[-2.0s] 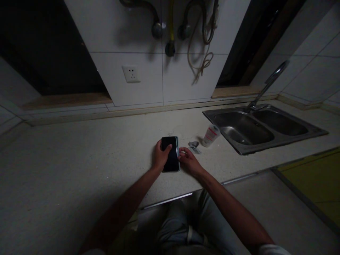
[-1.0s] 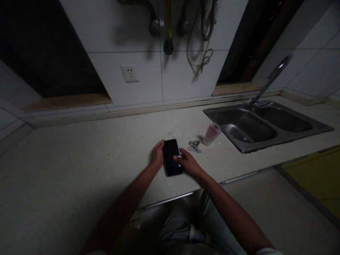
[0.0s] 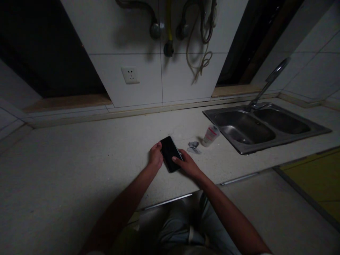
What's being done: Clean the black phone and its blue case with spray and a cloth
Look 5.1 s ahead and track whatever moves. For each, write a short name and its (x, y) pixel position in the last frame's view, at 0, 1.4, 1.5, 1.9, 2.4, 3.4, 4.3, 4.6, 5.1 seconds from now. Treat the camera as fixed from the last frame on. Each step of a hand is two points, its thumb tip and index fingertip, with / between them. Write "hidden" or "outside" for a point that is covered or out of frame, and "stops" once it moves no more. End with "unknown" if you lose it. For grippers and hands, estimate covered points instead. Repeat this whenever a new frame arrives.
black phone: (171, 154) (163, 158) (164, 158) (163, 158) (163, 158) (167, 152) (165, 150) stops
left hand: (162, 141)/(163, 143) (159, 143)/(162, 144) (159, 144)/(161, 144) (153, 142)/(153, 141) (164, 146)/(157, 153) (166, 143)/(173, 145) (153, 138)/(169, 142) (152, 138)/(169, 142) (152, 138)/(169, 139)
right hand: (173, 158)/(173, 152) (173, 157)/(168, 155) (172, 156)/(166, 155) (182, 146)/(179, 146) (176, 154)/(172, 151) (178, 150)/(177, 140) (177, 151)/(173, 151) (177, 152)/(173, 152) (173, 154)/(172, 158)

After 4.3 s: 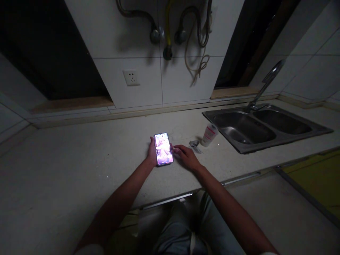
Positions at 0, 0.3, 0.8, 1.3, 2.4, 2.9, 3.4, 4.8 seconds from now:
right hand: (176, 149)/(172, 149) (176, 150)/(172, 151) (171, 152)/(170, 157) (172, 151)/(171, 159) (172, 150)/(171, 154) (168, 148)/(166, 148) (168, 155)/(164, 147) (166, 151)/(161, 145)

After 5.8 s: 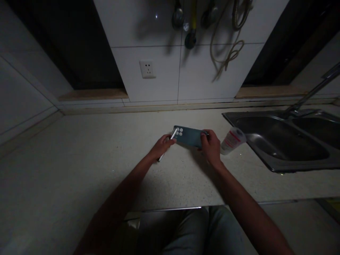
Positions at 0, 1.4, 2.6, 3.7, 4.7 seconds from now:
black phone: (167, 145) (156, 144) (155, 154) stops
blue phone case: (189, 137) (180, 151) (182, 162) stops
small grey cloth: (206, 135) (206, 135) hidden (186, 142) (182, 143)
left hand: (175, 139)/(172, 137) (165, 145)/(155, 136) (166, 140)/(156, 136) (188, 155)/(185, 137) (177, 148)/(180, 146)
right hand: (203, 133)/(201, 132) (187, 154)/(185, 143) (202, 139)/(203, 131) (192, 141)/(190, 139) (189, 143)/(187, 134)

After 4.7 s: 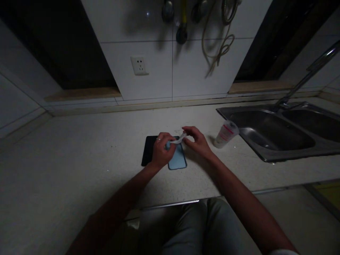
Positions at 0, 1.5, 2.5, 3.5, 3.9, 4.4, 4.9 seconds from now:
small grey cloth: (178, 140) (175, 145) (178, 144) (178, 146) stops
left hand: (172, 143)/(176, 141) (176, 141)/(177, 139) (174, 137)/(181, 140) (175, 137)/(178, 138) (172, 134)/(178, 136) (175, 140)/(174, 138) (178, 141)/(179, 138)
right hand: (184, 139)/(182, 129) (176, 146)/(176, 143) (183, 139)/(182, 145) (184, 134)/(188, 146) (183, 136)/(186, 147) (189, 131)/(187, 134) (245, 140)/(252, 139)

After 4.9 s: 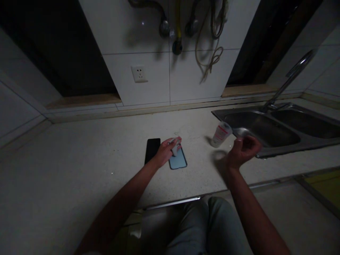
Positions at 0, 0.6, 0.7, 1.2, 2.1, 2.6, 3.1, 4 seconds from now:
small grey cloth: (176, 147) (175, 150) (176, 151) (179, 157) (179, 159) (180, 159) (180, 154) (182, 155)
clear spray bottle with pink label: (221, 134) (213, 134) (207, 134) (195, 141) (195, 142) (195, 142) stops
left hand: (178, 141)/(179, 140) (179, 140)/(177, 140) (179, 141)/(178, 141) (187, 148)/(184, 143) (187, 154)/(189, 147) (187, 154)/(188, 147) (180, 146)/(182, 141) (179, 140)/(185, 142)
right hand: (238, 138)/(244, 137) (210, 135)/(211, 134) (204, 135)/(205, 132) (193, 141)/(194, 138) (195, 140)/(197, 140) (195, 140)/(197, 139) unknown

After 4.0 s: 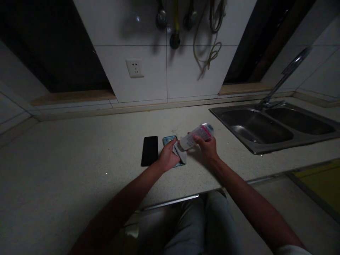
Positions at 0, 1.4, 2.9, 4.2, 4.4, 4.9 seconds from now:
small grey cloth: (181, 152) (178, 154) (175, 147) (182, 137) (184, 137) (187, 140)
clear spray bottle with pink label: (196, 137) (201, 136) (217, 130) stops
left hand: (177, 138)/(184, 139) (180, 142)/(185, 143) (174, 143)/(175, 136) (170, 140)/(169, 134) (169, 141)/(166, 138) (169, 142)/(167, 133)
right hand: (192, 137)/(193, 134) (194, 137)/(197, 134) (216, 129)/(227, 123) (184, 130)/(183, 128) stops

